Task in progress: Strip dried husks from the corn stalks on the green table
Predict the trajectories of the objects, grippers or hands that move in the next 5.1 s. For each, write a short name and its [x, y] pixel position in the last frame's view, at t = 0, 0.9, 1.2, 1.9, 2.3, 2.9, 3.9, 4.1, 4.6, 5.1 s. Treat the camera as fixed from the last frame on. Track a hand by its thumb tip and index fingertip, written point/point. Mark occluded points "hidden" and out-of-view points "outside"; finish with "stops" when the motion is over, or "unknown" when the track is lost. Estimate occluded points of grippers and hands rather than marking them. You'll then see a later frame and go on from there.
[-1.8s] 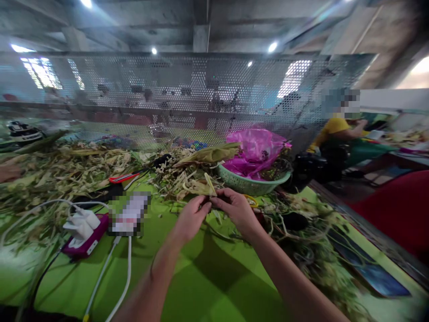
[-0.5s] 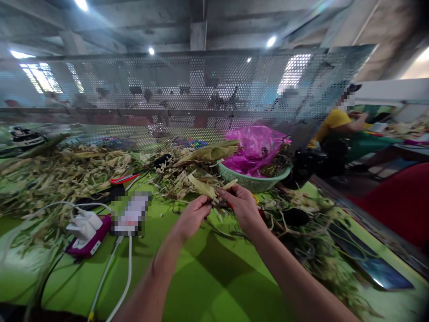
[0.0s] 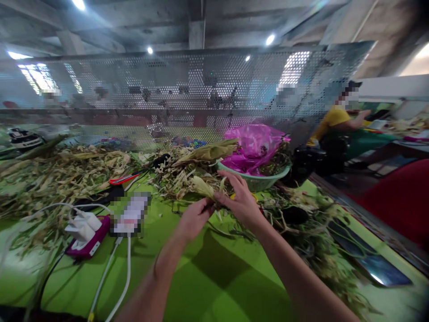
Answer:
pale dried corn husk piece: [208, 192] [202, 191] [201, 190] [206, 196] [204, 191] [206, 195] [206, 192] [204, 193] [203, 195] [200, 198]
left hand: [217, 208]/[223, 206] [212, 201]/[212, 202] [211, 204]/[212, 200] [210, 201]/[213, 198] [204, 195]/[205, 197] [211, 200]/[215, 198] [218, 208]/[219, 208] [220, 212]/[221, 213] [206, 198]/[209, 196] [202, 195]/[203, 192]
right hand: [217, 193]/[217, 177] [211, 196]/[210, 192] [209, 200]/[209, 195] [211, 199]/[210, 196] [212, 198]/[210, 200] [214, 196]/[213, 197] [213, 198]/[212, 201] [210, 199]/[210, 203] [212, 196]/[214, 196] [208, 205]/[201, 202]

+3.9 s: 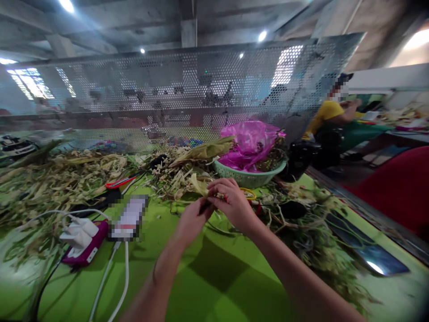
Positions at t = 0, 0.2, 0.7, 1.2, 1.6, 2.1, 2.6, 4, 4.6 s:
left hand: [215, 207]/[217, 207] [218, 211]/[219, 212] [203, 197]/[206, 195] [199, 194]/[200, 191] [196, 193]/[199, 192] [205, 196]/[206, 201] [211, 198]/[216, 200] [199, 194]/[200, 196] [198, 193]/[201, 196]
right hand: [210, 196]/[209, 200] [207, 198]/[207, 202] [209, 195]/[211, 195] [206, 204]/[198, 201] [207, 199]/[203, 199] [211, 190]/[209, 188] [210, 193]/[209, 192] [206, 206]/[206, 206] [205, 199]/[205, 203]

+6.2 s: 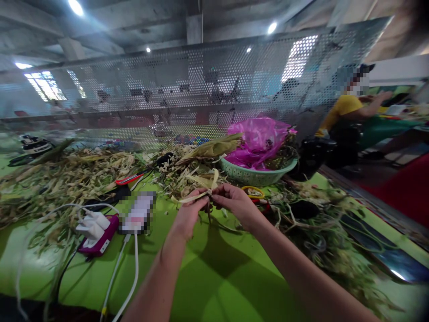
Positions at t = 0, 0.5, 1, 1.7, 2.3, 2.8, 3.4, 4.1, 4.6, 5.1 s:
pale dried corn husk piece: [209, 191] [209, 195] [207, 193] [206, 192] [199, 191] [201, 195] [194, 192] [209, 191] [201, 191] [208, 190]
left hand: [210, 197]/[210, 191] [210, 196]/[210, 196] [209, 195]/[207, 199] [208, 194]/[206, 198] [202, 190]/[200, 192] [202, 191]/[199, 192] [199, 190]/[196, 190] [210, 197]/[208, 194] [203, 194]/[199, 194] [214, 203]/[214, 201]
right hand: [212, 196]/[215, 196] [213, 196]/[217, 199] [213, 195]/[214, 197] [211, 196]/[215, 200] [206, 200]/[209, 199] [211, 205]/[209, 204] [198, 222]/[193, 226] [215, 191]/[219, 194] [210, 205]/[205, 203] [215, 193]/[216, 191]

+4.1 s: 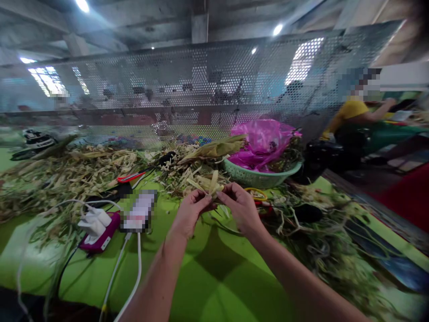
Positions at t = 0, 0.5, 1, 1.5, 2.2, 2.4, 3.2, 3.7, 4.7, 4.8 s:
left hand: [214, 197]/[211, 195] [205, 195]/[201, 194] [217, 203]/[217, 202] [209, 194]/[210, 198] [215, 206]/[217, 209] [213, 198]/[215, 208] [205, 198]/[207, 195] [203, 202]/[203, 193] [210, 201]/[210, 197] [210, 201]/[208, 197]
right hand: [218, 191]/[222, 195] [213, 205]/[208, 204] [218, 194]/[219, 192] [213, 196]/[215, 197] [215, 198]/[218, 198] [214, 196]/[221, 192] [212, 200]/[213, 201] [216, 201]/[217, 202] [218, 201]/[217, 203] [217, 200]/[215, 199]

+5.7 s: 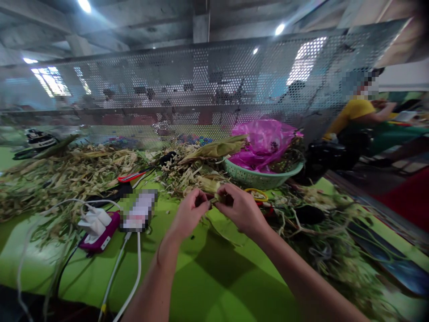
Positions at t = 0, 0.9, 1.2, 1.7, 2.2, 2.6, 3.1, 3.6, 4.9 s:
pale dried corn husk piece: [214, 194] [209, 192] [212, 191] [207, 188] [207, 190] [214, 188] stops
left hand: [211, 202]/[207, 203] [207, 201]/[211, 204] [211, 202]/[213, 205] [204, 195]/[206, 199] [204, 193]/[208, 194] [214, 199]/[215, 207] [218, 204]/[217, 211] [229, 218]/[228, 223] [215, 198]/[219, 209]
right hand: [220, 203]/[219, 199] [221, 198]/[216, 185] [228, 190]/[226, 180] [214, 197]/[217, 201] [216, 198]/[219, 204] [219, 192]/[224, 198] [226, 189]/[230, 177] [220, 193]/[224, 196] [219, 193]/[224, 199]

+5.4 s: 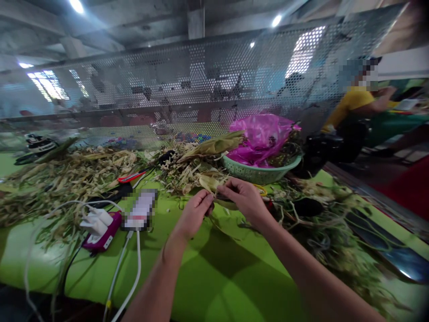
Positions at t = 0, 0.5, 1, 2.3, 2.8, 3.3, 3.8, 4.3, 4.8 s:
pale dried corn husk piece: [212, 189] [215, 192] [207, 188] [205, 188] [203, 189] [207, 189] [211, 189] [211, 189] [214, 192]
left hand: [214, 195]/[214, 205] [225, 208]/[226, 210] [203, 190]/[207, 191] [207, 191]/[208, 190] [204, 189]/[201, 188] [205, 191]/[206, 191] [211, 195]/[214, 196] [215, 198]/[215, 200] [222, 206]/[220, 205]
right hand: [220, 186]/[227, 194] [215, 197]/[218, 199] [216, 192]/[222, 200] [215, 199]/[213, 200] [214, 201]/[213, 205] [213, 190]/[211, 188] [216, 188]/[212, 184] [218, 186]/[225, 193] [215, 194]/[220, 197]

